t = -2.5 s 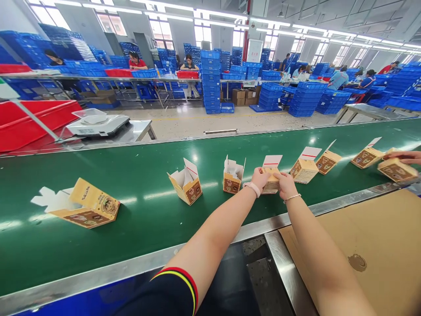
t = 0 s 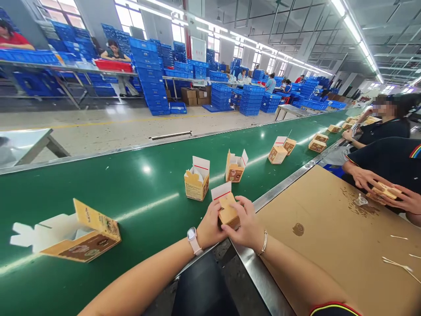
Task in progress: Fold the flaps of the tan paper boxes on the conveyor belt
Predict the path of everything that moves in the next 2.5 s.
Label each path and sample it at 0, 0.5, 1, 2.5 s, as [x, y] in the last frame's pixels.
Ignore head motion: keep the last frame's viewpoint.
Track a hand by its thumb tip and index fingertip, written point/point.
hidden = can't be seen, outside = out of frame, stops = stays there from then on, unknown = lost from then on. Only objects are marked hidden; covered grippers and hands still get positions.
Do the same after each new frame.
tan paper box: [227, 207] [228, 214] [230, 211] [226, 164]
tan paper box: [235, 167] [235, 167] [235, 167] [265, 151]
left hand: [231, 222]/[229, 202] [228, 232]/[222, 215] [229, 229]/[228, 210] [226, 223]/[232, 222]

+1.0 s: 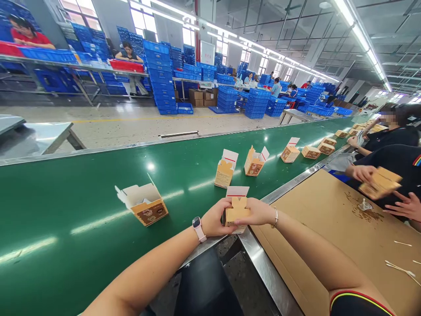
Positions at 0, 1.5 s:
tan paper box: [236, 209] [233, 164]
tan paper box: [255, 162] [271, 154]
left hand: [235, 227]/[235, 208] [232, 221]/[237, 220]
right hand: [233, 224]/[231, 213] [263, 160]/[274, 158]

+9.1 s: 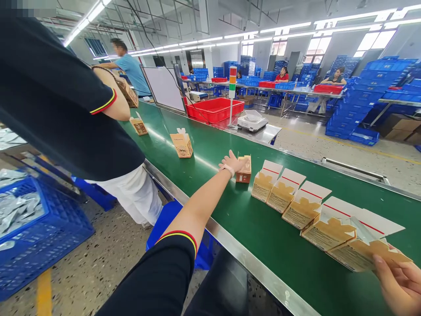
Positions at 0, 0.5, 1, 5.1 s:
tan paper box: hidden [391, 268] [319, 219] hidden
tan paper box: [329, 228] [329, 228] [329, 228] [380, 274]
tan paper box: [243, 169] [251, 168] [230, 167] [257, 189]
left hand: [247, 163]/[231, 154] [248, 174]/[253, 160] [226, 169]/[228, 161] [328, 268]/[338, 245]

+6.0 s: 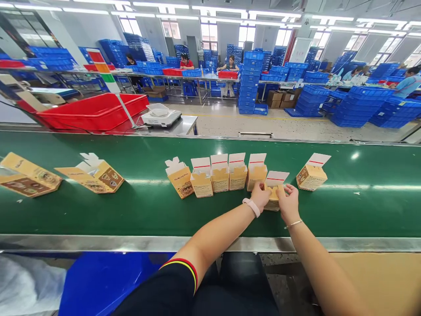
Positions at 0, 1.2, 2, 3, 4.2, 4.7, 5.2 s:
tan paper box: [257, 174] [278, 176] [312, 170] outside stops
tan paper box: [274, 191] [327, 170] stops
tan paper box: [237, 173] [237, 173] [237, 173] [237, 173] [237, 173] [303, 169] [308, 211]
tan paper box: [220, 175] [220, 175] [220, 175] [256, 190] stops
tan paper box: [201, 179] [201, 179] [201, 179] [236, 189] [255, 170] stops
tan paper box: [180, 179] [180, 179] [180, 179] [212, 195] [234, 174] stops
right hand: [275, 190]/[284, 187] [279, 174]/[286, 175] [288, 180]/[297, 170] [251, 209]/[265, 188] [258, 195]/[263, 172] [295, 174]/[306, 172] [291, 223]/[301, 211]

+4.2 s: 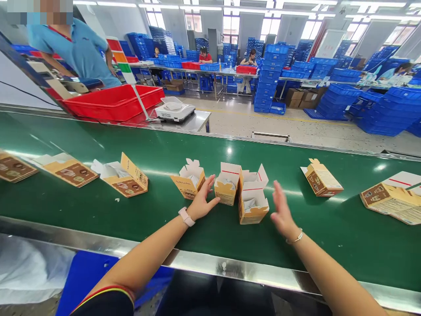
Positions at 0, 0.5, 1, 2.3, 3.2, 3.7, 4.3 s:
tan paper box: [321, 179] [325, 183] [333, 244] [352, 236] outside stops
tan paper box: [253, 205] [253, 205] [253, 205] [253, 205] [331, 223] [336, 239] [351, 235]
left hand: [220, 198]/[214, 176] [226, 240]/[231, 234] [315, 251]/[321, 233] unknown
right hand: [270, 209]/[277, 182] [313, 187]/[327, 186] [306, 249]/[320, 235] [343, 228]/[353, 228] [324, 227]/[331, 207] [330, 241]/[343, 215] [338, 238]/[339, 234]

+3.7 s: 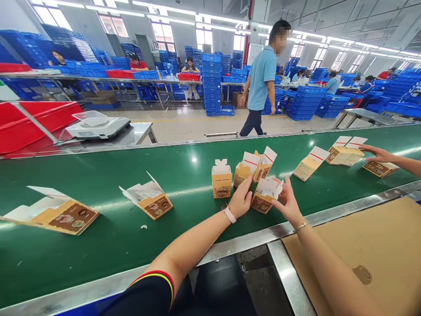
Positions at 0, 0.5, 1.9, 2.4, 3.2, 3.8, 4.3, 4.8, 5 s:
tan paper box: [266, 195] [276, 189] [342, 169] [342, 169] [342, 169] [342, 169] hidden hidden hidden
tan paper box: [263, 165] [263, 165] hidden [293, 194] [305, 194] [336, 170] [342, 169] stops
tan paper box: [245, 170] [245, 170] [245, 170] [245, 170] [245, 170] [245, 170] [306, 160] [298, 190] [297, 192]
tan paper box: [222, 180] [222, 180] [222, 180] [222, 180] [222, 180] [290, 169] [287, 209] [237, 195] [244, 191]
left hand: [255, 195]/[259, 181] [271, 197]/[274, 192] [269, 202]/[269, 202] [284, 207]/[289, 201] [300, 188]/[297, 187] [293, 185]/[278, 167] [285, 226]/[276, 204] [239, 227]/[216, 205] [245, 215]/[228, 184]
right hand: [269, 200]/[276, 178] [275, 196]/[277, 194] unknown

